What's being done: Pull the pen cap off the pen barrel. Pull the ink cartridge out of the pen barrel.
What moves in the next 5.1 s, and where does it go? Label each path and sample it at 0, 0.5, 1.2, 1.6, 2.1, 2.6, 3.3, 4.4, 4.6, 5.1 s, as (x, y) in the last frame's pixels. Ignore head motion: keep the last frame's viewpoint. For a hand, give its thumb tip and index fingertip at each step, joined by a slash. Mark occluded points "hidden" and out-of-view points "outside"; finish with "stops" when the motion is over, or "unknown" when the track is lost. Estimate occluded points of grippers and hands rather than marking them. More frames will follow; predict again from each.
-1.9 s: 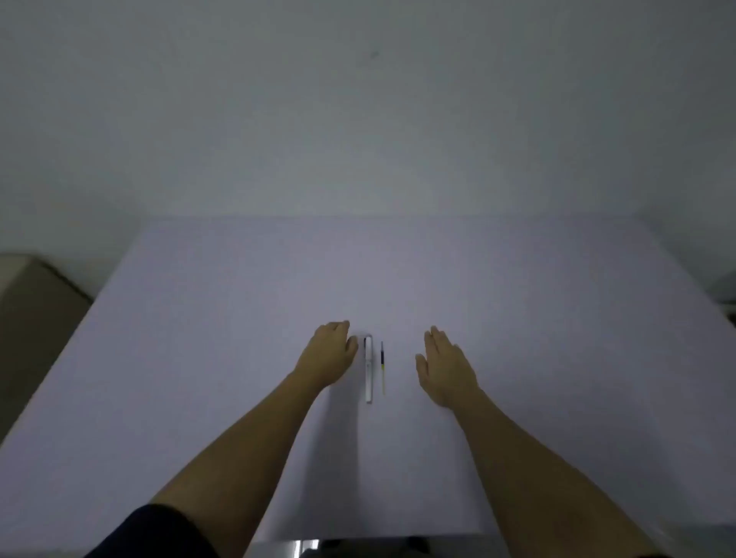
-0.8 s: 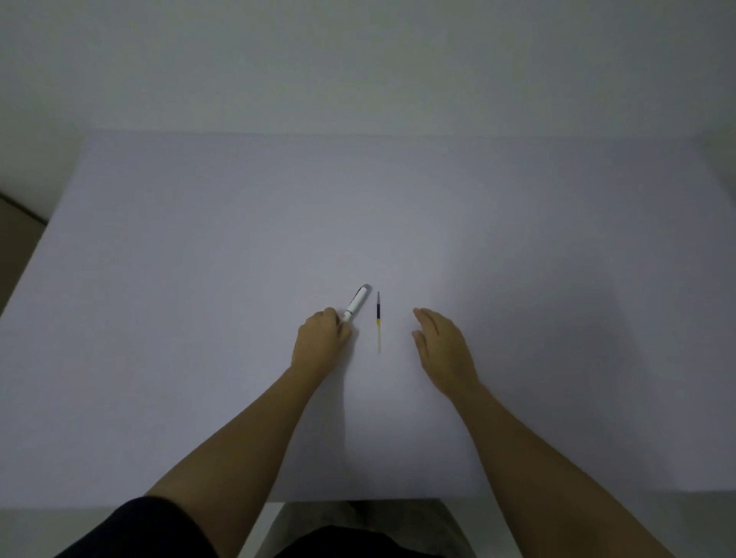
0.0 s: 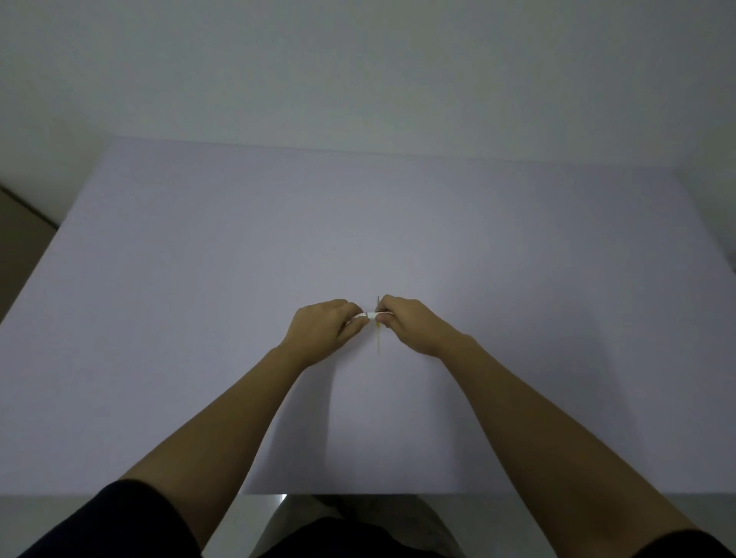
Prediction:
white pen barrel: (354, 318) (350, 322) (351, 295) (343, 292) (346, 286) (376, 295) (380, 314) stops
white pen cap with clip: (383, 314) (394, 316) (407, 313) (397, 304) stops
silver pen tip section: hidden (370, 316) (369, 280) (360, 278) (371, 275) (394, 294) (397, 313) (399, 309) (407, 308) (400, 305)
left hand: (364, 316)/(356, 318) (363, 318)/(359, 322) (349, 294)/(357, 304) (342, 291)/(351, 296) (349, 285)/(343, 303) (372, 295)/(368, 299) (375, 311)/(371, 317) (378, 307)/(371, 318) stops
right hand: (378, 313)/(380, 321) (389, 315)/(387, 320) (402, 317)/(405, 307) (397, 305)/(404, 295) (411, 270)/(409, 268) (397, 296)/(399, 301) (402, 314)/(401, 323) (397, 312)/(401, 317) (396, 317)/(401, 314) (401, 304)/(406, 311)

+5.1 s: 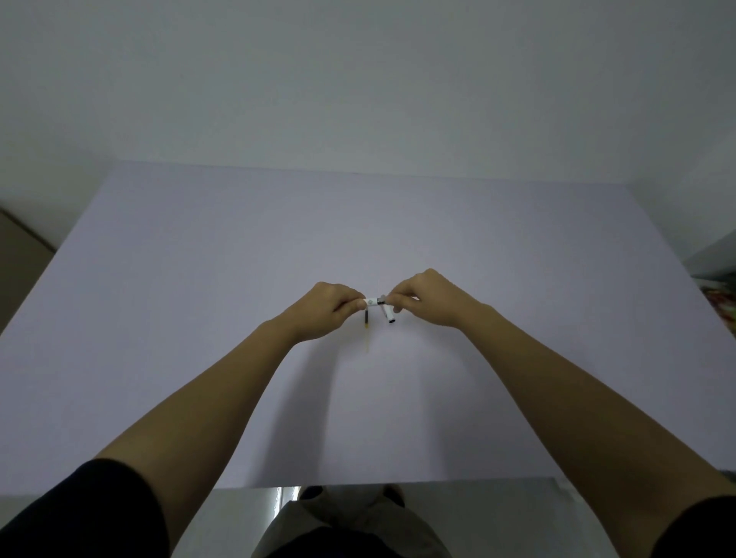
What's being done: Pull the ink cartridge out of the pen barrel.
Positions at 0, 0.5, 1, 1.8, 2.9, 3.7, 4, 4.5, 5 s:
white pen barrel: (367, 303) (366, 295) (364, 293) (368, 291) (365, 288) (359, 295) (358, 286) (346, 282) (337, 283)
silver pen tip section: (385, 300) (389, 290) (382, 290) (386, 286) (390, 280) (400, 276) (402, 262) (408, 280) (394, 298)
white ink cartridge: hidden hidden hidden hidden hidden (382, 285) (377, 276) (362, 270) (351, 269)
left hand: (364, 299)/(355, 313) (363, 293)/(360, 306) (362, 290)/(362, 305) (364, 290)/(379, 282) (362, 285)/(378, 281) (371, 293)/(378, 299) (372, 282)/(375, 290) (359, 278)/(362, 285) (349, 278)/(350, 287)
right hand: (385, 299)/(390, 307) (383, 298)/(383, 290) (381, 285)/(379, 282) (386, 281)/(387, 286) (391, 286)/(387, 277) (391, 286)/(389, 280) (394, 268)/(397, 250) (405, 284)/(412, 275) (396, 306)/(400, 300)

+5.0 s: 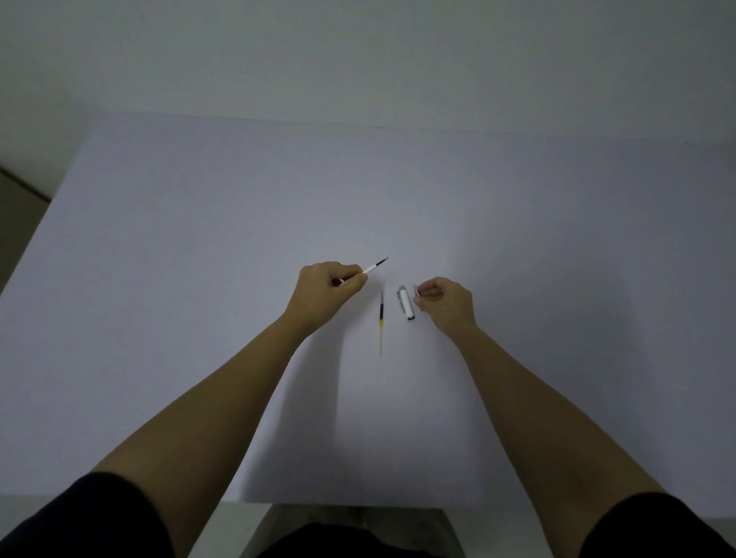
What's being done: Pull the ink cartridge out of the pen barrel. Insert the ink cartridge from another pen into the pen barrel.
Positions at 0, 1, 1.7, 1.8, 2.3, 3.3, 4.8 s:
white pen barrel: (347, 280) (382, 265) (343, 303) (338, 303) (334, 299) (339, 279) (357, 277)
white ink cartridge: (363, 273) (404, 256) (424, 337) (425, 344) (420, 345) (426, 349) (426, 349)
black and yellow ink cartridge: (381, 322) (381, 322) (381, 322) (381, 322) (381, 322) (404, 247) (380, 269)
left hand: (362, 275)/(363, 285) (400, 260)/(403, 268) (361, 299)/(360, 312) (358, 298)/(355, 311) (353, 293)/(352, 303) (352, 281)/(350, 286) (371, 277)/(377, 265)
right hand: (418, 301)/(422, 292) (420, 244)/(412, 251) (425, 308)/(432, 318) (423, 314)/(431, 326) (418, 298)/(425, 312) (396, 255)/(401, 254) (445, 255)/(422, 269)

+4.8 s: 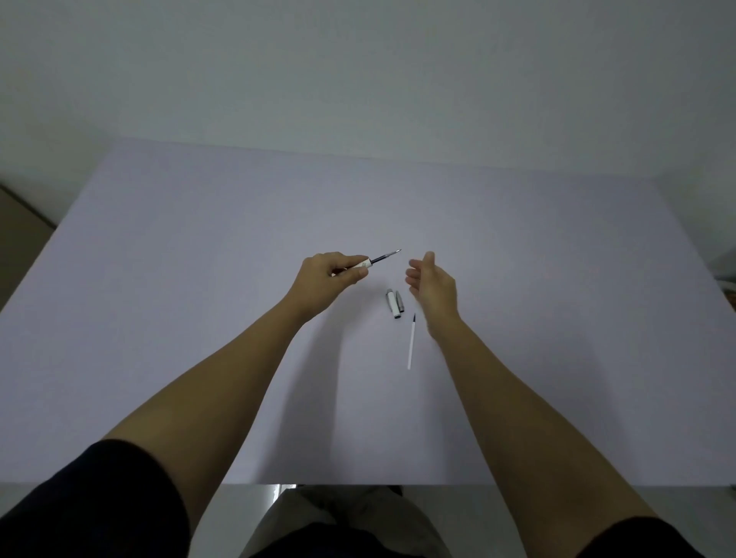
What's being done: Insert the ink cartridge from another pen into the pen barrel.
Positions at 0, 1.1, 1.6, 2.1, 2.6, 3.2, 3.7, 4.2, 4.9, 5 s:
white pen barrel: (352, 269) (327, 269) (334, 267) (335, 268) (340, 267) (344, 268) (349, 263) (355, 275) (362, 279) (362, 281)
silver pen tip section: (400, 301) (405, 286) (400, 254) (392, 255) (382, 259) (377, 265) (381, 261) (390, 270) (390, 276) (394, 276)
black and yellow ink cartridge: (371, 262) (345, 261) (354, 262) (353, 262) (362, 263) hidden hidden hidden hidden hidden
left hand: (364, 268)/(369, 260) (338, 267)/(343, 259) (345, 268)/(351, 263) (346, 269)/(350, 263) (355, 269)/(356, 267) (350, 268)/(358, 269) (354, 266)/(364, 267) (360, 277)/(371, 275) (360, 283)/(370, 284) (360, 283)/(370, 284)
right hand: (425, 254)/(406, 268) (406, 288)/(409, 283) (405, 258)/(405, 253) (397, 257)/(396, 252) (387, 260)/(389, 256) (377, 268)/(376, 263) (382, 263)/(380, 263) (387, 275)/(386, 267) (391, 280)/(392, 274) (390, 286)/(392, 273)

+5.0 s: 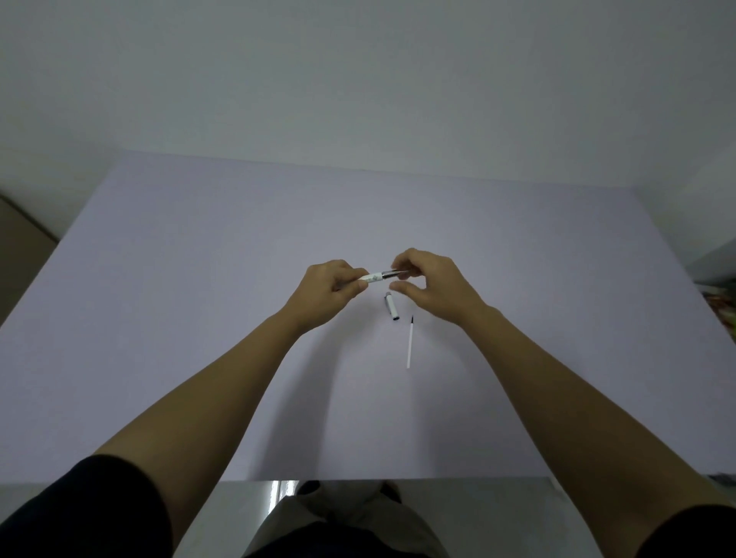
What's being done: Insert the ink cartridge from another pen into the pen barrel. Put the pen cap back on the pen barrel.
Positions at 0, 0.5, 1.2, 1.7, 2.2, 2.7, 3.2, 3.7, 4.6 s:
white pen barrel: (365, 278) (363, 281) (361, 275) (362, 275) (363, 279) (364, 277) (342, 270) (325, 271) (335, 285)
white pen cap with clip: (392, 306) (392, 306) (392, 306) (392, 306) (392, 306) (392, 306) (392, 306) (386, 305) (394, 270)
silver pen tip section: (394, 273) (390, 276) (392, 269) (386, 272) (390, 274) (385, 276) (370, 258) (351, 261) (363, 278)
left hand: (363, 280)/(372, 282) (363, 281)/(370, 281) (362, 275)/(368, 276) (361, 275)/(368, 277) (361, 277)/(368, 279) (361, 278)/(369, 276) (339, 272)/(348, 272) (323, 272)/(333, 271) (333, 286)/(339, 292)
right hand: (391, 282)/(392, 271) (393, 275)/(390, 277) (389, 274)/(388, 267) (389, 270)/(387, 275) (384, 277)/(384, 268) (387, 273)/(386, 279) (411, 270)/(406, 271) (385, 298)/(391, 300) (401, 268)/(398, 267)

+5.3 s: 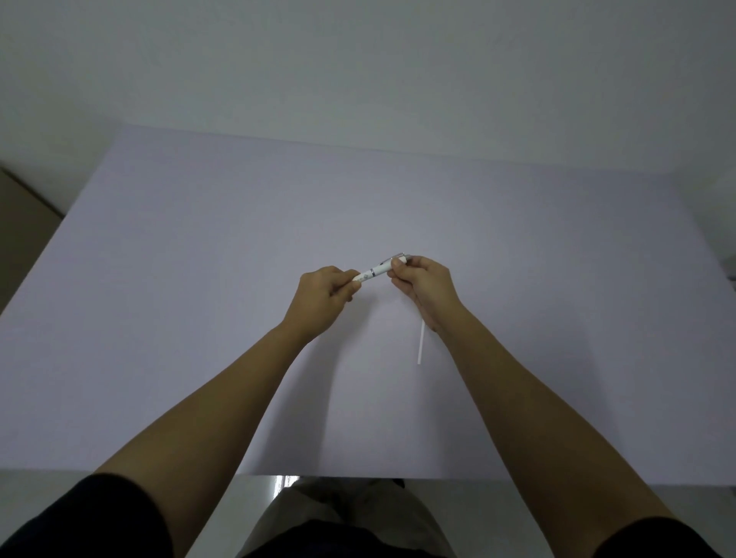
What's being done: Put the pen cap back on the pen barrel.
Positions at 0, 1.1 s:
white pen barrel: (355, 280) (370, 320)
white pen cap with clip: (389, 265) (374, 293)
left hand: (354, 281)/(361, 280) (370, 322)/(362, 340)
right hand: (393, 262)/(388, 263) (441, 328)/(451, 307)

